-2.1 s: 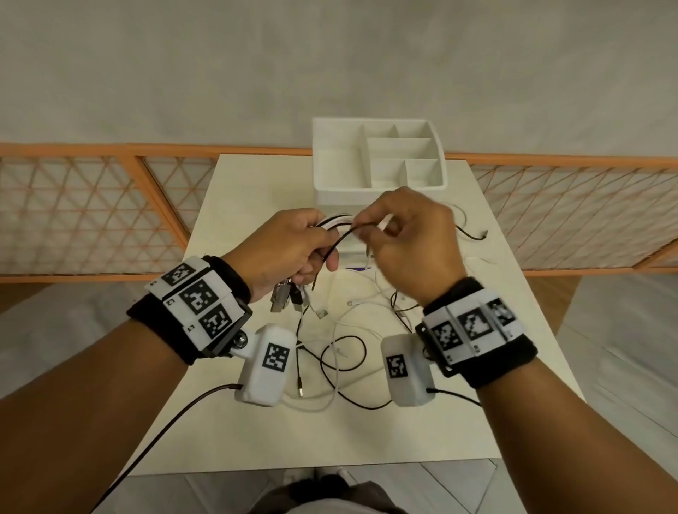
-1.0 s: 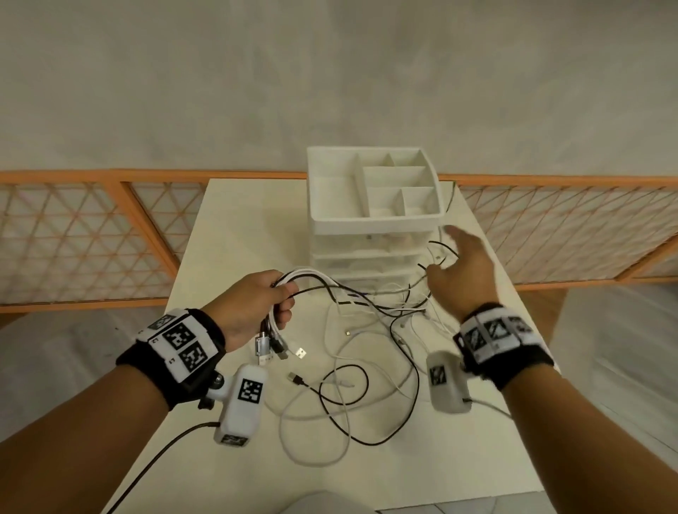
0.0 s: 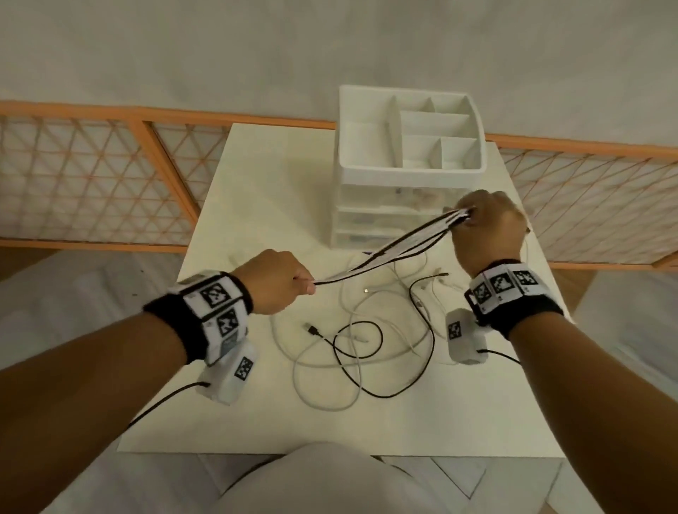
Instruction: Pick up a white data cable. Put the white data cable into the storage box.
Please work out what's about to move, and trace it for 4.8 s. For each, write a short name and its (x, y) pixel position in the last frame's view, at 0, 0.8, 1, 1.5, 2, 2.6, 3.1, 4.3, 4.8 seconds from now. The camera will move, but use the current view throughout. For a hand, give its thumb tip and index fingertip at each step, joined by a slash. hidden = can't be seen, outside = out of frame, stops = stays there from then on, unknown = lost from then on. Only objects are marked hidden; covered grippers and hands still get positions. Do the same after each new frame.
bundle of black and white data cables: (392, 251) (377, 259) (377, 262) (395, 235) (376, 250) (374, 252) (365, 242) (364, 241) (378, 245)
black data cable: (381, 395) (370, 383) (381, 388) (404, 170) (448, 166) hidden hidden hidden hidden
white data cable: (326, 408) (326, 408) (326, 408) hidden hidden hidden hidden (392, 207) (465, 207)
left hand: (313, 282)/(312, 294) (331, 259)/(307, 277) (333, 265)/(309, 280) (358, 228)/(354, 250) (319, 241)/(317, 258) (319, 242)/(322, 258) (351, 228)/(357, 258) (330, 233)/(324, 255) (306, 212)/(300, 234)
right hand: (457, 217)/(460, 205) (374, 387)/(379, 378) (390, 396)/(383, 385) (417, 159)/(414, 154) (517, 131)/(511, 146) (469, 258)/(472, 218) (360, 251)/(350, 212) (387, 195)/(388, 213) (493, 202)/(497, 206)

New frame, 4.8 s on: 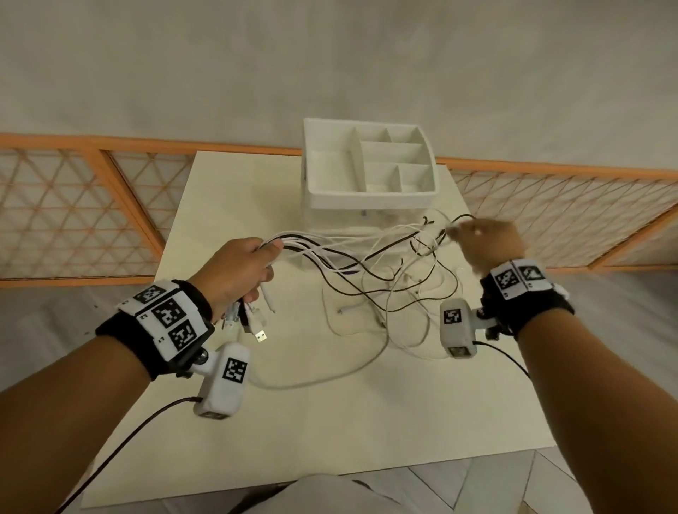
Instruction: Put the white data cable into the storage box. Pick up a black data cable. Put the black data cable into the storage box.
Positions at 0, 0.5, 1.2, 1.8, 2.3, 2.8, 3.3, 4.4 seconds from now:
bundle of black and white data cables: (350, 265) (354, 273) (344, 281) (339, 284) (346, 273) (347, 272) (340, 268) (369, 277)
white data cable: (424, 228) (468, 238) (477, 134) (441, 127) (477, 128) (466, 166) hidden hidden
left hand: (280, 238)/(275, 258) (290, 241)/(281, 262) (270, 268)/(263, 286) (266, 276)/(257, 287) (273, 268)/(271, 272) (272, 262)/(271, 270) (317, 258)/(309, 276) (306, 250)/(307, 271)
right hand: (448, 221)/(451, 224) (483, 214)/(471, 216) (501, 86)/(516, 65) (456, 72)/(481, 40) (499, 117)/(525, 98) (464, 165)/(517, 120) (359, 275)/(359, 238) (381, 356)/(381, 356)

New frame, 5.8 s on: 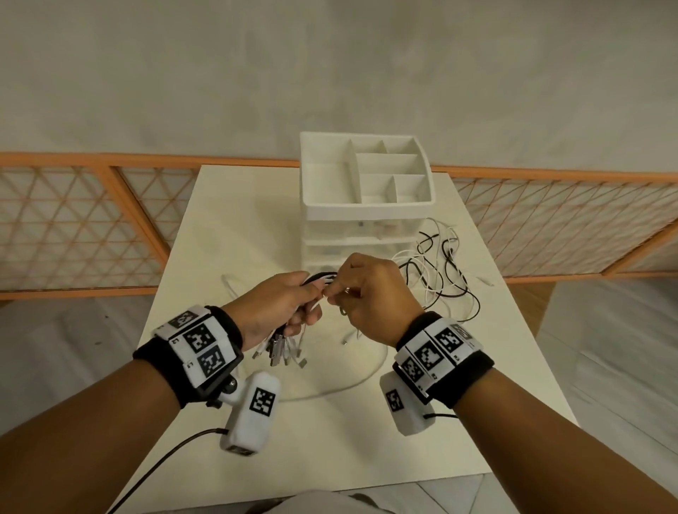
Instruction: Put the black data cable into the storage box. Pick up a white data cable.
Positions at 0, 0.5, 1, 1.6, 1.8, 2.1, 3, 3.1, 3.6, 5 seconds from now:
bundle of black and white data cables: (326, 280) (348, 292) (373, 305) (341, 274) (342, 267) (366, 282) (363, 287) (361, 290) (351, 302) (350, 334)
thick white data cable: (344, 388) (344, 388) (333, 397) (394, 264) (422, 268) (450, 209) (404, 237) (403, 236) hidden hidden
left hand: (322, 281)/(326, 295) (302, 280)/(300, 310) (302, 320)/(284, 336) (284, 248)/(282, 264) (272, 216)/(266, 236) (310, 250)/(305, 269) (330, 268)/(338, 280) (326, 274)/(329, 286) (327, 274)/(320, 305) (354, 336)/(357, 338)
right hand: (335, 296)/(327, 296) (389, 300)/(388, 302) (352, 401)/(345, 393) (415, 268)/(417, 272) (448, 280)/(450, 297) (512, 184)/(503, 183) (404, 234)/(409, 235) (408, 228)/(414, 235) (356, 296)/(364, 231) (340, 349)/(328, 306)

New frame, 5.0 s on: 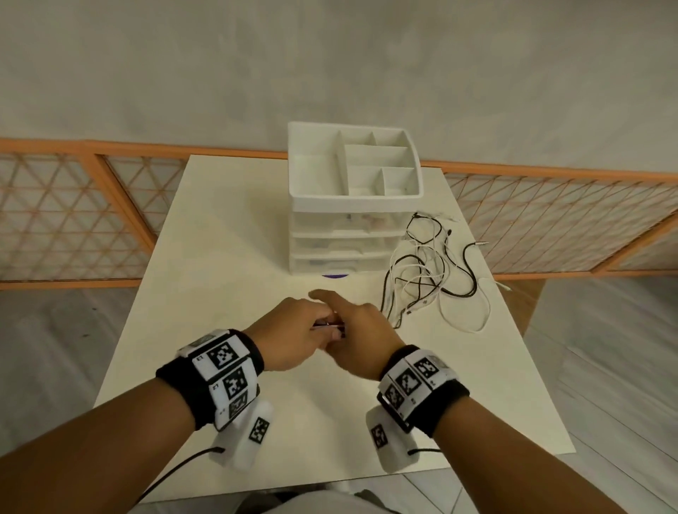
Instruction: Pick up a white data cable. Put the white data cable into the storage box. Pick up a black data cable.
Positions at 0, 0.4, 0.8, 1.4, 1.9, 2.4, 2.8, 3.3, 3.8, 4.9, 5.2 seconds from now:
bundle of black and white data cables: (334, 326) (336, 318) (328, 280) (335, 300) (334, 294) (343, 297) (336, 303) (335, 313) (329, 311) (349, 283) (358, 289)
left hand: (337, 329)/(340, 331) (327, 328)/(338, 316) (291, 235)/(333, 270) (297, 228)/(330, 283) (367, 309)/(355, 261) (328, 272)/(334, 284) (327, 281)/(328, 289) (335, 279)/(337, 298) (310, 268)/(304, 275) (335, 261)/(325, 285) (338, 270)/(326, 300)
right hand: (323, 342)/(312, 299) (322, 336)/(310, 297) (345, 280)/(332, 266) (327, 319)/(323, 271) (333, 322)/(322, 280) (338, 298)/(330, 294) (350, 295)/(345, 301) (335, 297)/(342, 313) (330, 315)/(351, 332) (356, 294)/(358, 277) (371, 295)/(377, 296)

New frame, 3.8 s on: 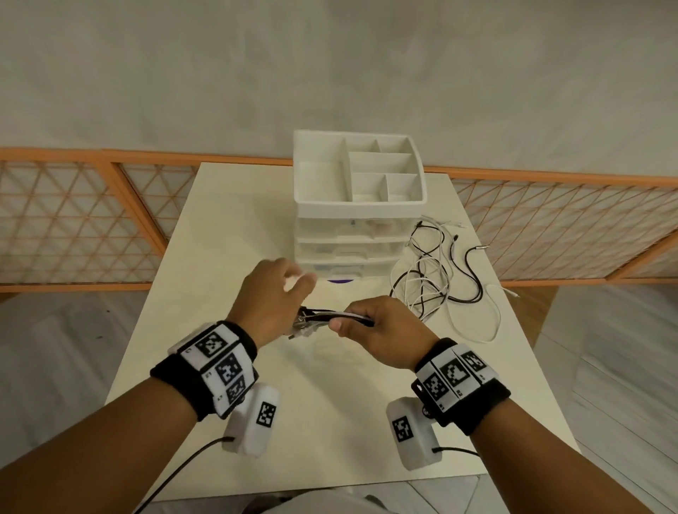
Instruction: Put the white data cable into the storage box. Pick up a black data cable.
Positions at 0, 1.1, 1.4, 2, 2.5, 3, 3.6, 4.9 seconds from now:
bundle of black and white data cables: (331, 316) (350, 288) (360, 294) (374, 248) (390, 239) (346, 271) (358, 256) (376, 244)
left hand: (312, 273)/(307, 279) (336, 266)/(326, 290) (340, 275)/(328, 305) (319, 185)/(316, 220) (306, 217)/(303, 248) (317, 214)/(313, 240) (336, 196)/(330, 222) (327, 238)/(301, 271)
right hand: (331, 319)/(352, 337) (358, 299)/(360, 282) (373, 300)/(379, 301) (420, 284)/(433, 302) (506, 206)/(500, 206) (400, 294)/(401, 252) (356, 312)/(351, 314) (432, 248)/(412, 232)

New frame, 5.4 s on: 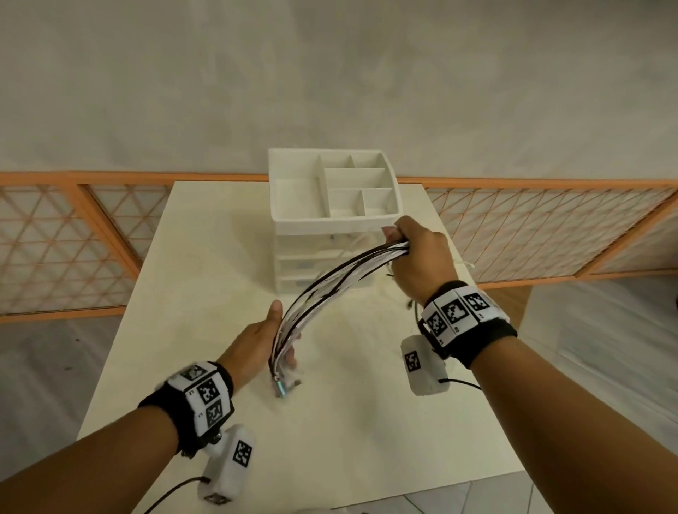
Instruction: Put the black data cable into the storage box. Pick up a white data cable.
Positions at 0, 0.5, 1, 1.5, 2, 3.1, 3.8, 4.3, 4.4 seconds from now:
bundle of black and white data cables: (337, 276) (376, 257) (347, 256) (337, 271) (339, 277) (315, 277) (324, 265) (301, 257) (302, 256)
left hand: (283, 294)/(302, 343) (372, 231)/(364, 283) (338, 201)/(329, 239) (306, 228)/(281, 253) (324, 222)/(295, 255) (259, 209)/(260, 233) (306, 187)/(285, 229) (276, 166)/(268, 207) (269, 164)/(262, 205)
right hand: (391, 231)/(390, 244) (379, 256)/(374, 248) (361, 313)/(386, 322) (399, 259)/(389, 251) (408, 228)/(397, 243) (431, 307)/(440, 316) (402, 266)/(405, 231) (357, 326)/(372, 338) (377, 322)/(385, 337)

